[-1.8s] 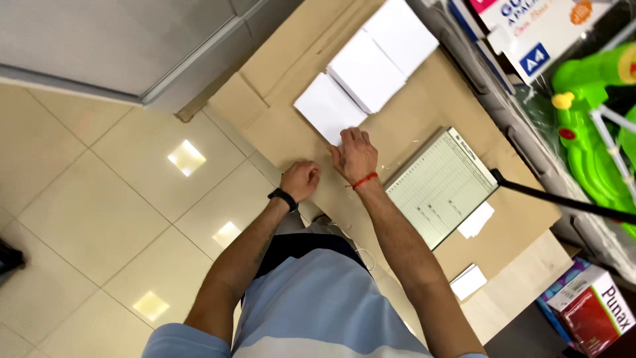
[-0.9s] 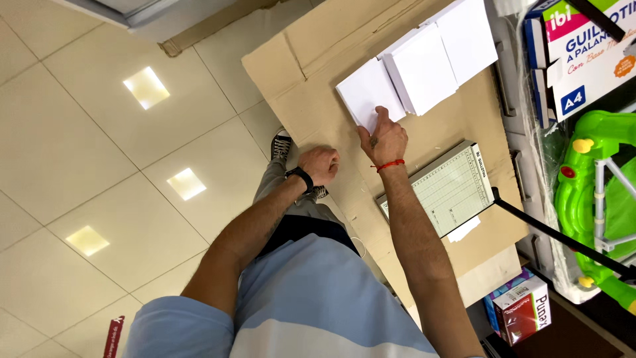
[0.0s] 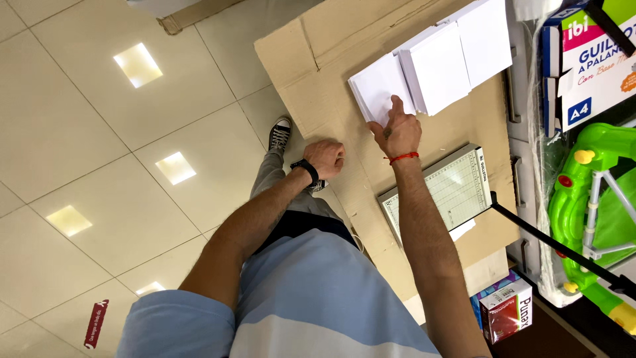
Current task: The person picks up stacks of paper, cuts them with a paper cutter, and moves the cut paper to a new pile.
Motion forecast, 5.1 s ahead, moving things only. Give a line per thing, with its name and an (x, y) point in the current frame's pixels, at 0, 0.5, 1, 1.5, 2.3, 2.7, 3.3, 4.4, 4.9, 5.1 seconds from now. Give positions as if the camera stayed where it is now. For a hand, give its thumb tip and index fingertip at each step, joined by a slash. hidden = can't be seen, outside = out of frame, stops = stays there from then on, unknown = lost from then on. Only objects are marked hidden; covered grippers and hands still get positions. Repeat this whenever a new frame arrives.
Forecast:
thin bunch of white paper sheets: (384, 91) (382, 91) (383, 91) (382, 90) (380, 92) (395, 102) (432, 223) (425, 221) (428, 227) (429, 230)
left hand: (342, 159)/(341, 156) (342, 159)/(342, 156) (373, 119)/(374, 125) (366, 118)/(371, 124) (369, 119)/(373, 125) (356, 113)/(362, 95) (424, 210)/(428, 210) (422, 215)/(430, 210) (428, 220)/(430, 217) (429, 220)/(433, 216)
right hand: (369, 126)/(393, 100) (370, 125)/(391, 98) (371, 128)/(389, 102) (370, 125)/(387, 99) (374, 126)/(384, 104) (408, 135)/(406, 123) (431, 232)/(441, 229) (425, 229)/(431, 224) (428, 235)/(432, 229) (430, 238)/(432, 232)

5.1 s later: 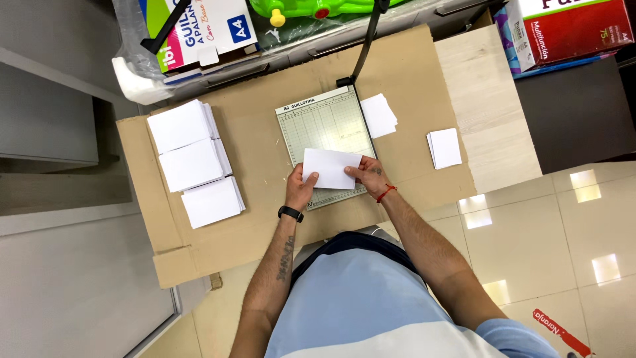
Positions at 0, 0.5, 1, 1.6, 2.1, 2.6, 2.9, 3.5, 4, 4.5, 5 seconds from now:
black paper cutter blade lever: (371, 33) (371, 33) (371, 33) (371, 33) (371, 33) (371, 33) (371, 33) (371, 33) (371, 33) outside (375, 174)
thin bunch of white paper sheets: (331, 169) (335, 168) (340, 165) (348, 161) (362, 126) (358, 109) (357, 108) (356, 109) (359, 110) (357, 105) (352, 112)
left hand: (316, 170)/(315, 164) (317, 167)/(320, 167) (318, 163)/(315, 157) (330, 162)/(333, 161) (333, 138)/(325, 132) (348, 124)/(349, 108) (349, 124)/(348, 109) (349, 124)/(348, 109) (353, 125)/(352, 109) (356, 119)/(354, 101) (350, 128)/(345, 110)
right hand: (342, 168)/(343, 159) (349, 166)/(350, 159) (362, 165)/(360, 160) (381, 164)/(381, 137) (369, 126)/(372, 127) (362, 107)/(364, 108) (363, 105)/(365, 107) (371, 115)/(373, 119) (384, 144)/(384, 146) outside (385, 214)/(393, 219)

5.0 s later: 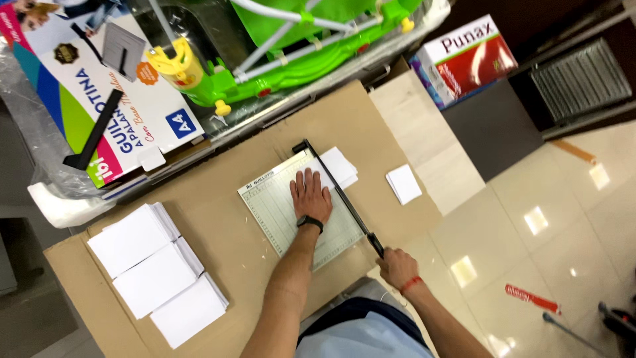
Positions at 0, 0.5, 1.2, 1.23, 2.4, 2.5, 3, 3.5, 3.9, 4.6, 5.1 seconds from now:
black paper cutter blade lever: (360, 223) (362, 163) (316, 106) stops
loose bunch of cut white paper pieces: (342, 170) (342, 170) (342, 170) (342, 170) (380, 194) (396, 211) (406, 248) (310, 245) (288, 247) (279, 247) (279, 249)
left hand: (327, 188)/(317, 171) (326, 184)/(315, 166) (320, 186)/(311, 168) (320, 186)/(312, 168) (358, 202)/(355, 175) (373, 218)/(370, 192) (383, 248)/(383, 223) (290, 246)/(290, 236) (283, 247)/(282, 235) (277, 246)/(277, 236) (278, 248)/(282, 239)
right hand: (382, 260)/(390, 262) (370, 178)/(378, 173) (341, 167)/(340, 162) (339, 171)/(338, 166) (405, 252)/(402, 260) (402, 247)/(398, 255) (402, 251)/(403, 249) (317, 240)/(312, 232) (295, 240)/(289, 234) (289, 238)/(284, 235) (287, 243)/(282, 241)

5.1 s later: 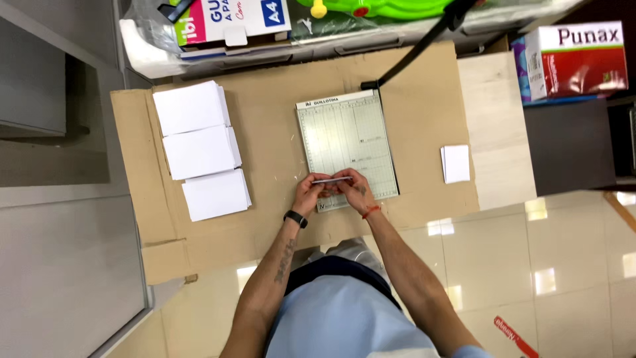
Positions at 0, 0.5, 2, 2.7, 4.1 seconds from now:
small neat stack of cut white paper: (455, 164) (455, 164) (453, 194) (388, 198) (345, 197)
left hand: (325, 184)/(331, 177) (325, 189)/(331, 182) (450, 187)/(454, 171) (377, 201)/(375, 193) (333, 193)/(330, 171)
right hand: (337, 181)/(333, 177) (347, 191)/(344, 184) (463, 215)/(450, 222) (396, 203)/(396, 196) (355, 201)/(355, 193)

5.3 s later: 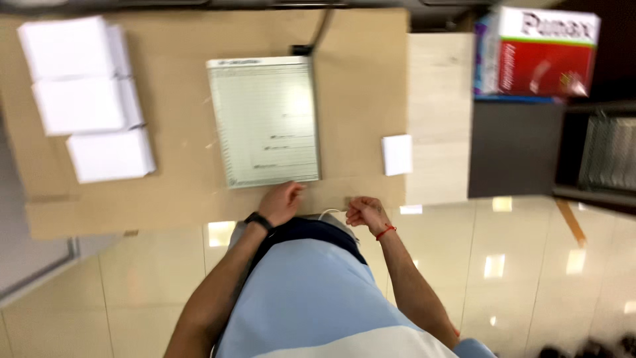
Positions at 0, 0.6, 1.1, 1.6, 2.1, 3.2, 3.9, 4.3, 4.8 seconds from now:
thin bunch of white paper sheets: hidden (116, 147) (116, 147) (115, 147) (117, 148) (125, 148) (120, 149) (96, 159) (245, 183)
left hand: (302, 195)/(302, 186) (220, 203)/(223, 194) (156, 203)/(158, 195) (139, 191)/(141, 184) (121, 179)/(126, 176) (126, 177)/(130, 176) (122, 184)/(125, 182) (106, 212)/(81, 202) (218, 176)/(225, 171)
right hand: (352, 197)/(350, 203) (187, 188)/(202, 189) (126, 178)/(104, 151) (136, 177)/(121, 149) (137, 177)/(122, 152) (133, 180)/(122, 151) (133, 174)/(122, 156) (129, 164)/(127, 163) (255, 184)/(253, 180)

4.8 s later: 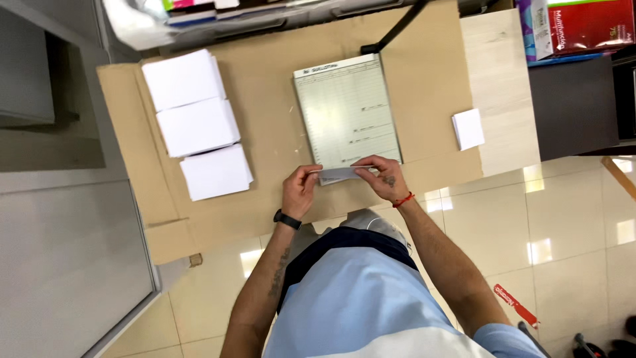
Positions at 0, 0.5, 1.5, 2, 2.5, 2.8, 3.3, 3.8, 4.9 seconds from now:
black paper cutter blade lever: (404, 22) (404, 22) (404, 22) (404, 22) (404, 22) (404, 22) (404, 22) outside (438, 110)
thin bunch of white paper sheets: (341, 174) (377, 146) (393, 90) (387, 86) (385, 86) (385, 86) (387, 87) (397, 76) (388, 83)
left hand: (315, 172)/(321, 166) (357, 152)/(361, 145) (375, 109)/(374, 95) (383, 97)/(377, 80) (382, 97)/(375, 80) (383, 97)/(375, 80) (385, 99)/(378, 81) (394, 93)/(393, 71) (383, 99)/(377, 80)
right hand: (354, 171)/(352, 167) (395, 140)/(389, 136) (404, 89)/(401, 92) (399, 84)/(398, 90) (396, 85)/(395, 92) (396, 84)/(395, 91) (398, 84)/(398, 92) outside (447, 147)/(455, 140)

